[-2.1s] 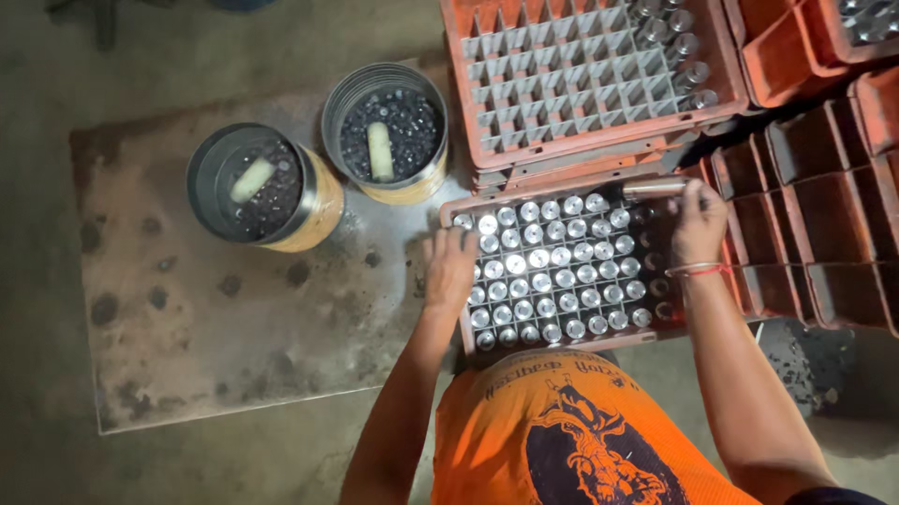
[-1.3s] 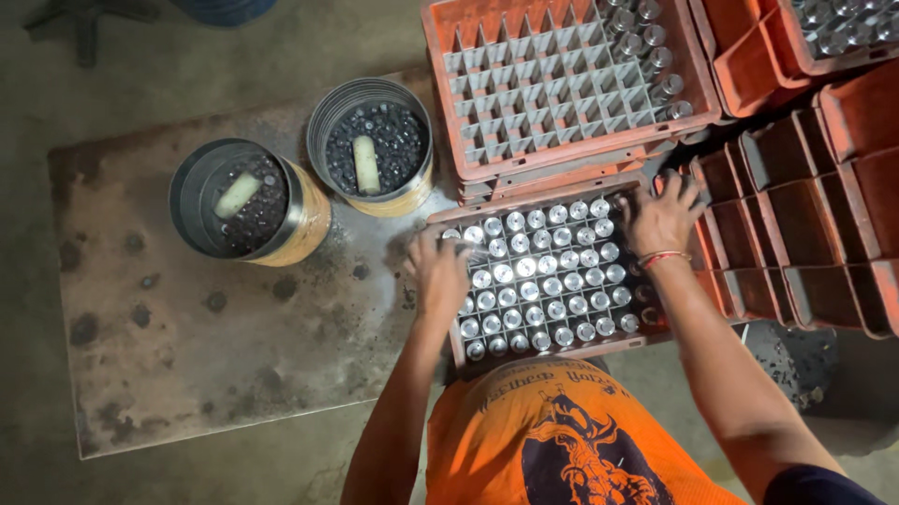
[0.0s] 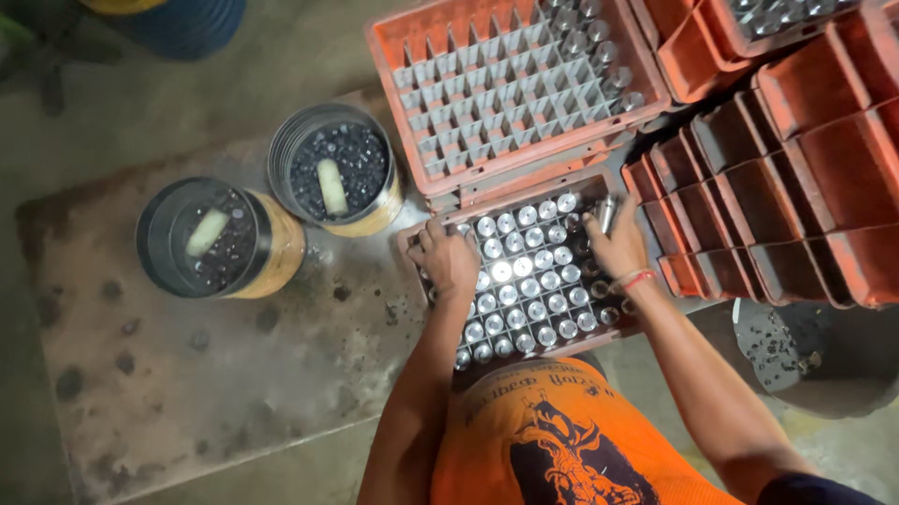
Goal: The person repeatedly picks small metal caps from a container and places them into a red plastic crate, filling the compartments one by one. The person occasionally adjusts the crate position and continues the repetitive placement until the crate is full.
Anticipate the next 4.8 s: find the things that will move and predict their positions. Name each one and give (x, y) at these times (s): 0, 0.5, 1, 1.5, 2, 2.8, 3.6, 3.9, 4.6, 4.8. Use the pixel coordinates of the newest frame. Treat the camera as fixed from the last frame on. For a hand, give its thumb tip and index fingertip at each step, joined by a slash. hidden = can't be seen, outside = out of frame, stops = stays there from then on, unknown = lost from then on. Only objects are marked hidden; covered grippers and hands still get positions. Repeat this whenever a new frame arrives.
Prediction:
left hand: (473, 235)/(454, 228) (425, 227)/(431, 226) (461, 240)/(462, 224) (458, 269)/(442, 252) (451, 301)/(425, 278) (439, 286)/(424, 274) (420, 288)/(409, 282) (408, 273)/(428, 286) (424, 296)/(415, 268) (422, 301)/(414, 273)
right hand: (584, 214)/(612, 199) (549, 217)/(565, 205) (524, 243)/(541, 235) (586, 210)/(575, 207) (530, 242)/(541, 222) (570, 194)/(591, 166) (577, 221)/(585, 204) (567, 241)/(586, 217) (618, 212)/(608, 210) (581, 229)/(586, 215)

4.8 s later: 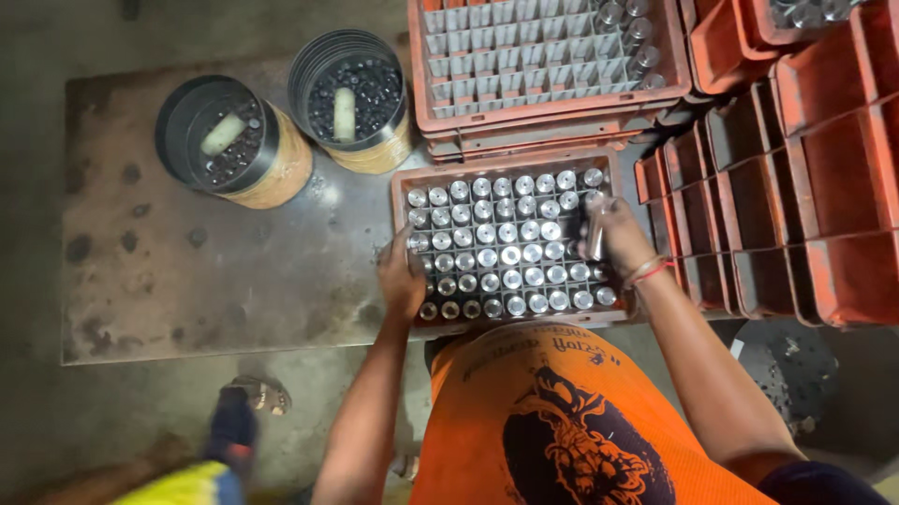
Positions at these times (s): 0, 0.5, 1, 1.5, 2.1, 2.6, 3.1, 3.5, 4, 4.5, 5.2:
left hand: (411, 255)/(409, 225) (436, 273)/(417, 252) (425, 277)/(416, 253) (387, 261)/(403, 249) (429, 279)/(434, 261) (452, 271)/(438, 263) (437, 266)/(432, 262) (451, 253)/(431, 250) (469, 277)/(462, 263) (474, 265)/(466, 259) (464, 276)/(469, 262)
right hand: (584, 220)/(593, 210) (575, 234)/(581, 214) (574, 251)/(593, 238) (578, 252)/(589, 241) (583, 259)/(598, 232) (555, 254)/(569, 242) (563, 246)/(570, 238) (559, 247)/(572, 242) (535, 263)/(549, 253) (538, 261)/(551, 249) (547, 262)/(559, 246)

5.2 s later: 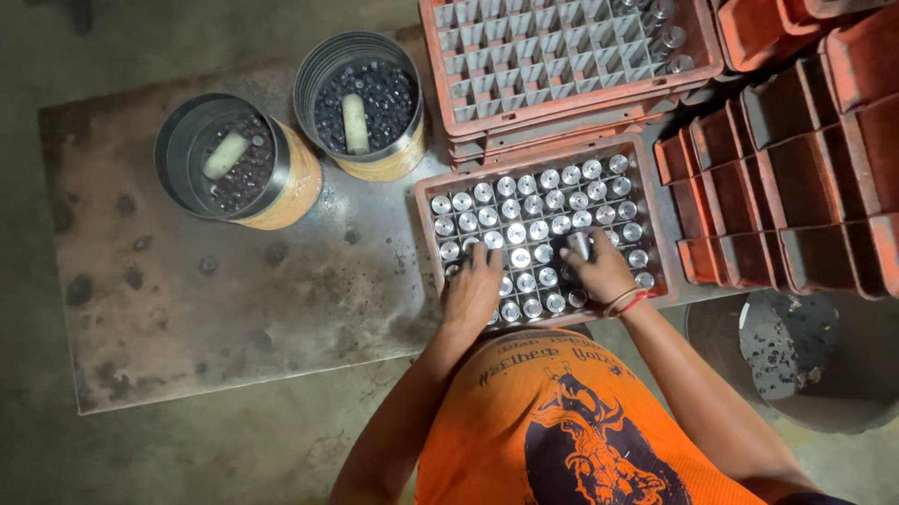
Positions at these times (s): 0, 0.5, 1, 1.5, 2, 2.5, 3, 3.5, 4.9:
left hand: (486, 274)/(491, 259) (524, 270)/(520, 252) (485, 239)/(501, 239) (511, 272)/(513, 259) (558, 244)/(554, 243) (594, 200)/(594, 182) (574, 176)/(574, 169) (567, 208)/(590, 180) (579, 214)/(591, 194)
right hand: (568, 251)/(578, 233) (538, 267)/(551, 254) (596, 232)/(573, 238) (532, 269)/(544, 250) (618, 243)/(629, 230) (605, 250)/(611, 230) (642, 246)/(645, 233) (606, 258)/(621, 237) (595, 271)/(600, 252)

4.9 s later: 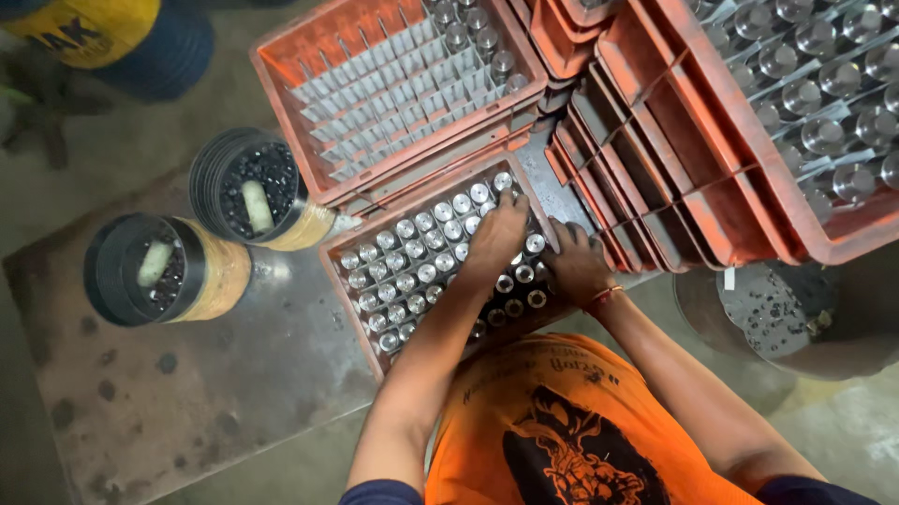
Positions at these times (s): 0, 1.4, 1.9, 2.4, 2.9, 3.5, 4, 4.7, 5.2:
left hand: (510, 225)/(516, 204) (523, 263)/(509, 259) (548, 299)/(542, 269) (503, 287)/(503, 270) (493, 290)/(505, 274) (481, 294)/(496, 277) (497, 284)/(499, 275) (505, 288)/(506, 276) (476, 308)/(468, 290)
right hand: (541, 275)/(543, 256) (546, 277)/(552, 262) (555, 283)/(560, 266) (550, 282)/(560, 272) (574, 286)/(575, 267) (515, 285)/(521, 269) (531, 277)/(534, 260) (533, 285)/(528, 255) (527, 288)/(535, 274)

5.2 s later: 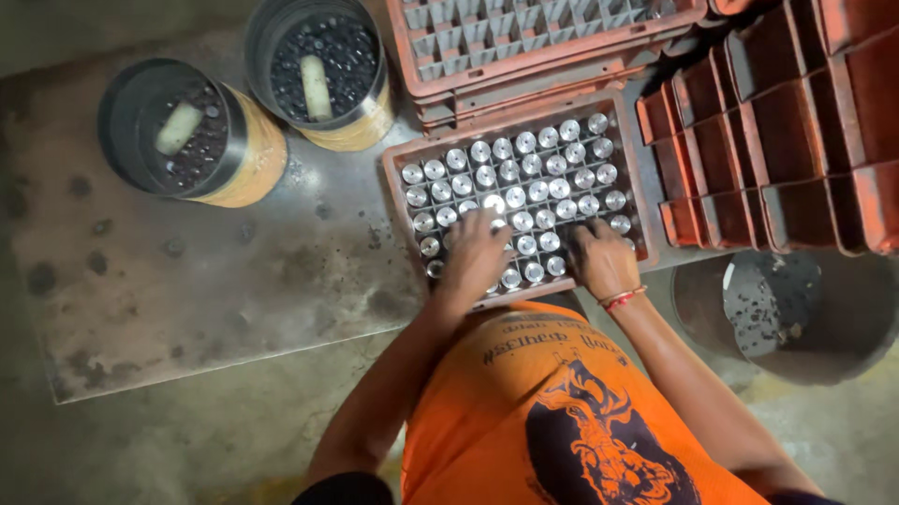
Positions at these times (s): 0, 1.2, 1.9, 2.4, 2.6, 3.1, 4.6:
shiny metal cylinder: hidden hidden hidden (510, 248) (535, 251) hidden hidden
left hand: (511, 256)/(505, 237) (501, 254)/(501, 240) (478, 265)/(452, 251) (461, 265)/(453, 259) (419, 242)/(439, 237) (464, 264)/(463, 249) (468, 265)/(444, 257)
right hand: (567, 246)/(577, 233) (538, 257)/(540, 233) (491, 264)/(503, 245) (524, 248)/(521, 231) (521, 238)/(509, 234) (502, 264)/(489, 243) (502, 283)/(501, 256)

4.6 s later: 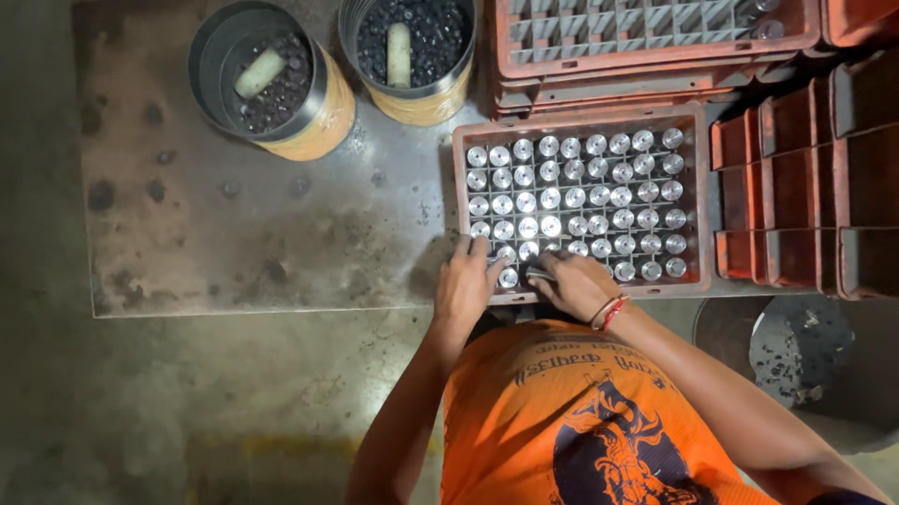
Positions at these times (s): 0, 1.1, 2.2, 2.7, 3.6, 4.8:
shiny metal cylinder: hidden hidden (455, 256) (474, 261) (484, 279) (484, 279)
left hand: (508, 259)/(485, 247) (493, 285)/(476, 283) (412, 238)/(426, 233) (479, 276)/(472, 251) (311, 108)/(298, 85) (262, 66)/(266, 73)
right hand: (536, 284)/(539, 257) (533, 275)/(534, 263) (609, 242)/(610, 234) (654, 285)/(662, 274) (499, 305)/(509, 265) (570, 273)/(590, 257)

